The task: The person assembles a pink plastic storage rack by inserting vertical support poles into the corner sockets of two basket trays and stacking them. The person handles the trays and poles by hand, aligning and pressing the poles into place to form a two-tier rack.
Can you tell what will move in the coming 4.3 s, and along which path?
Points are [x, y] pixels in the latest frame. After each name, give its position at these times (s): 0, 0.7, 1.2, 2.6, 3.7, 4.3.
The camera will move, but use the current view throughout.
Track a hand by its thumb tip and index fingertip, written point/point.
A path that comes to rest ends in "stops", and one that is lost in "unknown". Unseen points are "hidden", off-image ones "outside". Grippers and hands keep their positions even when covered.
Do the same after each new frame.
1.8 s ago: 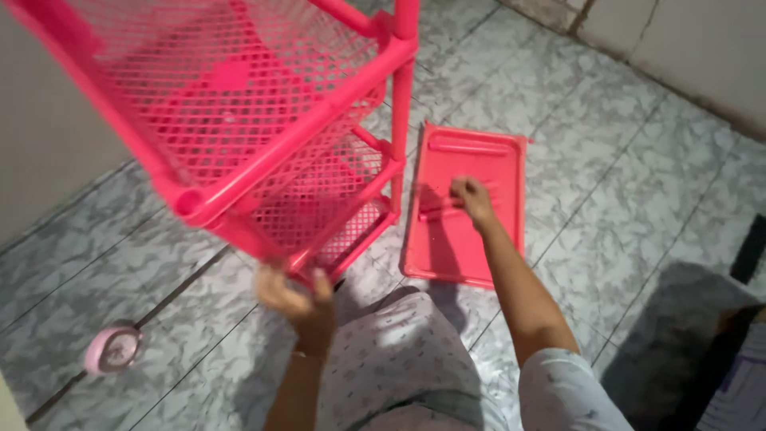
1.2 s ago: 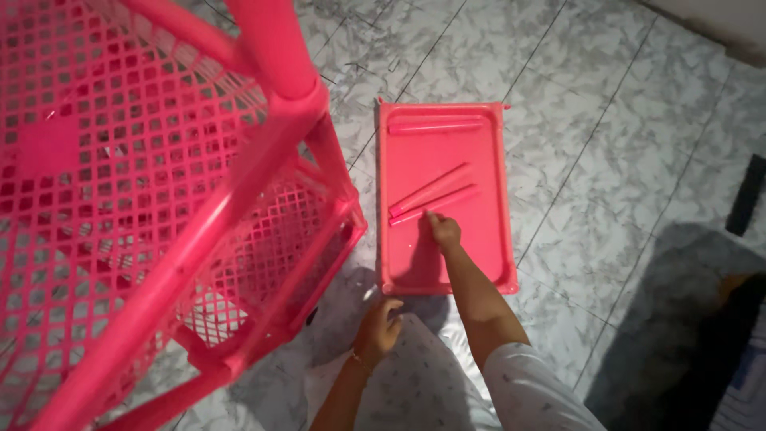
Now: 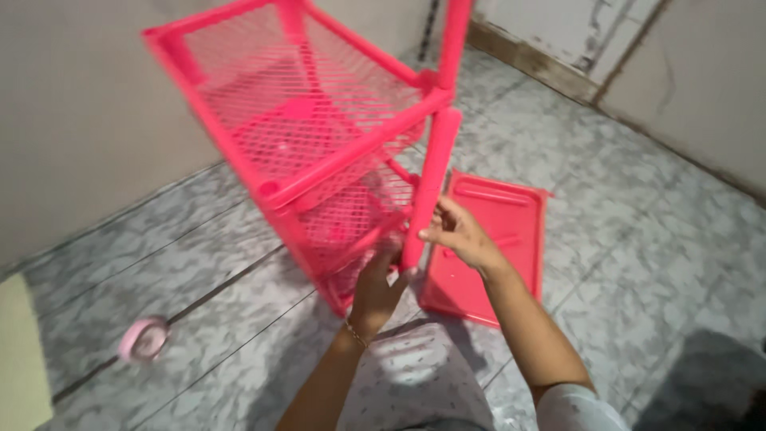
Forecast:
pink plastic support pole: [431, 188] [249, 83] [254, 69] [247, 85] stops
left hand: [415, 270]/[409, 249] [277, 185]/[260, 163] [294, 185]/[269, 172] [291, 198]/[267, 181] stops
right hand: [422, 234]/[414, 205] [262, 164]/[256, 127] [266, 176]/[252, 147] [265, 198]/[244, 163] [266, 196]/[246, 167] [264, 197]/[257, 161]

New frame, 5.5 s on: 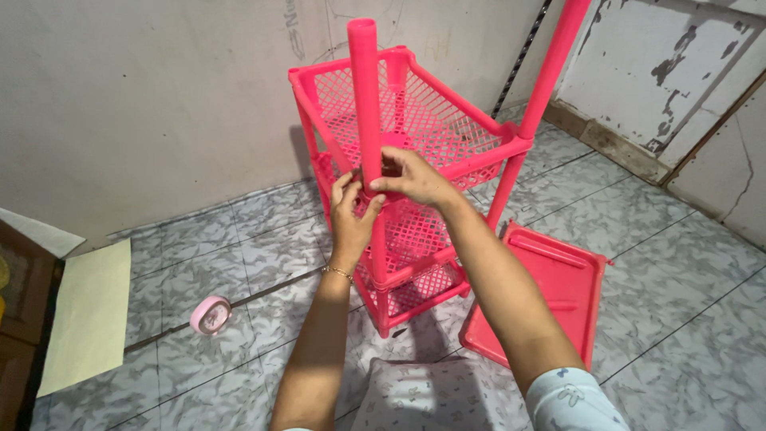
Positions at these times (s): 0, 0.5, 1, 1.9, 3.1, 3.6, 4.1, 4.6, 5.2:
pink plastic support pole: [366, 105] [362, 105] [358, 108] [316, 118] [256, 61] [256, 48] [280, 43] [306, 56] hidden
left hand: [381, 198]/[365, 179] [378, 198]/[362, 179] [375, 195]/[356, 175] [355, 214]/[338, 201] [378, 221]/[350, 200] [361, 215]/[329, 198] [320, 204]/[304, 186] [289, 187]/[264, 166] [404, 198]/[367, 172]
right hand: [372, 187]/[363, 164] [363, 188]/[364, 163] [362, 187]/[362, 156] [542, 148]/[510, 161] [420, 165]/[430, 160] [457, 174]/[442, 181] [563, 127]/[534, 138] [542, 141]/[514, 151] [509, 184]/[478, 191]

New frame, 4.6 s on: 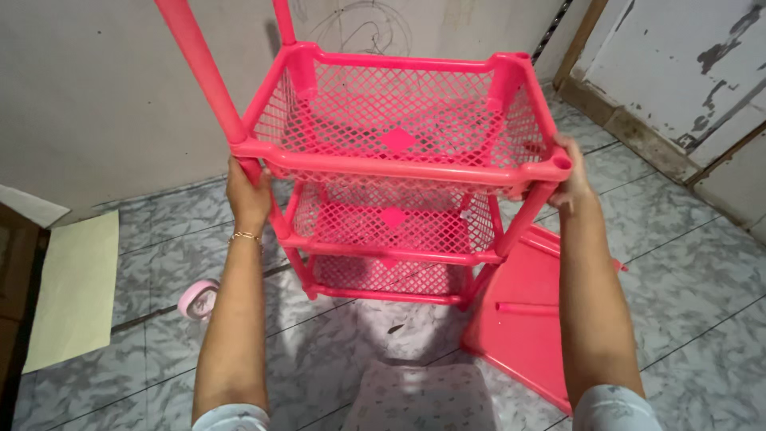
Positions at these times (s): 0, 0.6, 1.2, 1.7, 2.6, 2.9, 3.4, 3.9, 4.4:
pink plastic basket rack: [393, 186] [406, 170] [382, 184] [358, 190] stops
pink plastic support pole: [284, 19] hidden hidden hidden hidden hidden [408, 5] stops
pink plastic support pole: [536, 309] [536, 309] [536, 309] [536, 309] [553, 278] [555, 267] [658, 102] [546, 96] [542, 127]
left hand: [268, 173]/[240, 148] [395, 196]/[354, 162] [335, 221]/[308, 171] [359, 284]/[342, 265] [491, 337]/[494, 327] [530, 287]/[538, 276] [495, 196]/[488, 178] [447, 231]/[439, 215] [494, 212]/[477, 197]
right hand: [559, 133]/[525, 142] [517, 183]/[481, 188] [382, 282]/[410, 235] [482, 299]/[475, 297] [509, 292]/[507, 306] [521, 288]/[515, 291] [554, 176]/[554, 152] [485, 193]/[483, 167] [486, 205]/[490, 165]

